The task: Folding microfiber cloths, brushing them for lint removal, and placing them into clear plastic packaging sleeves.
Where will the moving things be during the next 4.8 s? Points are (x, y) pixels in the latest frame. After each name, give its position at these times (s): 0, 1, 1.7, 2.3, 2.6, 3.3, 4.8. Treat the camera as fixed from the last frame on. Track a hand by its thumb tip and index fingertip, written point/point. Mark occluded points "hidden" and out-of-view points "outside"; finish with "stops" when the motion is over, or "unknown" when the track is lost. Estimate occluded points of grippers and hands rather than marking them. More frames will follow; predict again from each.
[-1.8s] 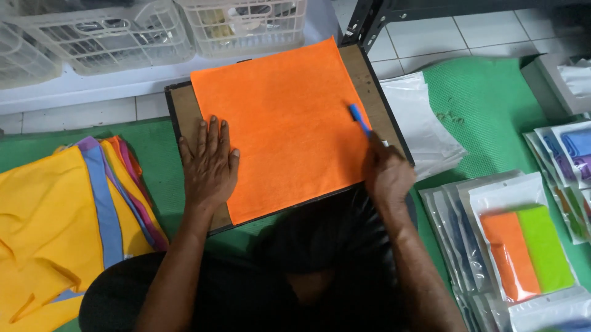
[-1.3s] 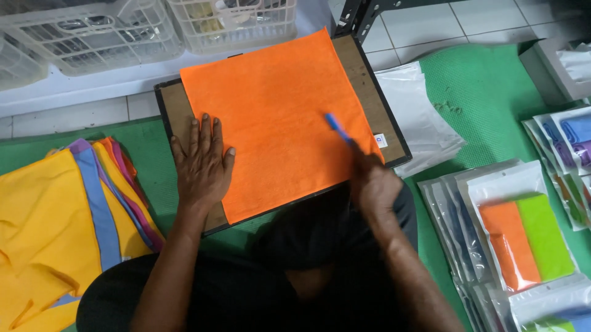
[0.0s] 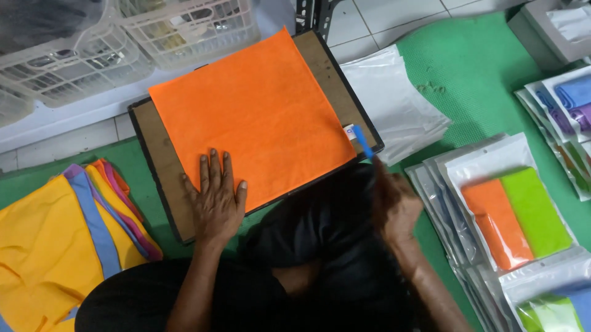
orange microfiber cloth: (253, 122) (253, 122) (253, 122) (253, 122) (253, 122) (253, 121) (222, 210)
blue lint brush: (366, 147) (197, 183) (203, 184) (184, 161) (199, 210) (336, 94) hidden
left hand: (245, 181)/(227, 154) (228, 241)/(211, 213) (228, 238)/(216, 216) (102, 237)/(88, 210) (191, 169)/(189, 145) (223, 213)/(222, 194) (57, 168)/(44, 162)
right hand: (376, 176)/(370, 156) (224, 165)/(202, 168) (226, 164)/(207, 171) (219, 168)/(211, 168) (227, 223)/(215, 215) (347, 109)/(354, 109) (325, 77)/(319, 76)

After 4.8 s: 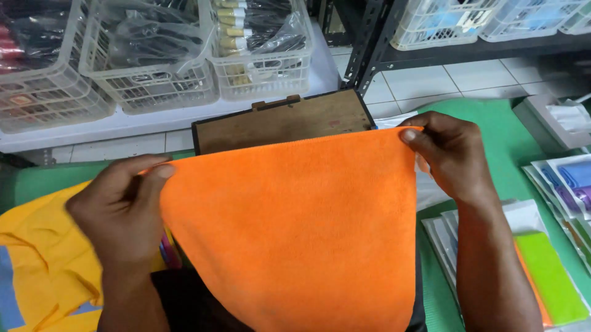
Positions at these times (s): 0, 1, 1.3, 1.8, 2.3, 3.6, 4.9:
orange microfiber cloth: (295, 235) (291, 181) (298, 171) stops
blue lint brush: hidden (380, 147) (373, 130) (232, 141) (224, 140) (263, 149) hidden
left hand: (167, 170)/(160, 162) (223, 165)/(227, 151) (225, 164)/(218, 141) (229, 157)/(216, 136) stops
right hand: (408, 134)/(403, 132) (372, 157)/(382, 145) (373, 144)/(376, 141) (243, 166)/(233, 143) (231, 164)/(229, 144) (291, 173)/(284, 165) (252, 142)/(252, 126)

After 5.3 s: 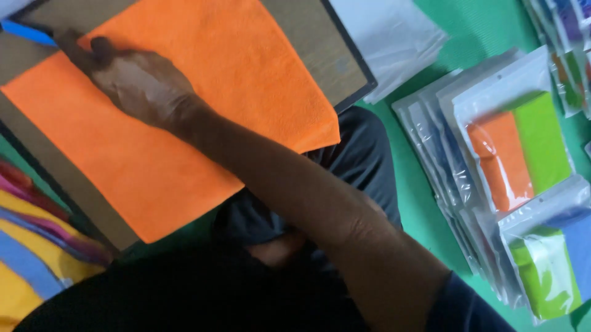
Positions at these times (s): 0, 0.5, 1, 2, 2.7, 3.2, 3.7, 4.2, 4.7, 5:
orange microfiber cloth: (180, 92) (180, 92) (180, 92) (180, 92) (180, 92) (180, 92) (180, 92) (195, 85) (213, 76) (199, 72)
blue lint brush: (35, 35) outside (161, 18) (150, 70) (232, 45) (187, 85) (190, 101) (332, 18) outside outside
right hand: (92, 69)/(72, 32) (82, 29)/outside (211, 61)/(206, 45) (208, 114)/(201, 101) (272, 96)/(262, 69) (236, 123)/(225, 107) (235, 149)/(229, 130) (318, 46)/(340, 20) outside outside

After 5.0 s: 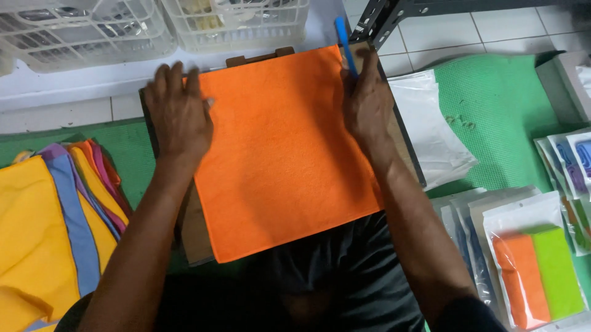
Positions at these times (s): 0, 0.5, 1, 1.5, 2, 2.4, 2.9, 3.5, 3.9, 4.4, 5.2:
orange microfiber cloth: (284, 152) (278, 141) stops
blue lint brush: (347, 50) (364, 134) (346, 144) (340, 160) (327, 183) (355, 188) (378, 206) (341, 202) (203, 203) (133, 70) (156, 87)
left hand: (209, 105)/(199, 81) (237, 164)/(225, 134) (238, 162)/(226, 132) (242, 162)/(226, 131) (247, 164)/(229, 130) (247, 165)/(231, 133) (260, 178)/(244, 145) (271, 237)/(240, 205) (246, 254)/(219, 228) (235, 251)/(219, 231) (188, 258)/(179, 232)
right hand: (345, 78)/(353, 61) (374, 161)/(367, 148) (362, 175)/(355, 167) (355, 190)/(357, 187) (338, 217)/(346, 206) (368, 222)/(366, 214) (391, 239)/(387, 228) (368, 232)/(357, 215) (230, 190)/(211, 187) (171, 79)/(149, 74) (190, 96)/(188, 98)

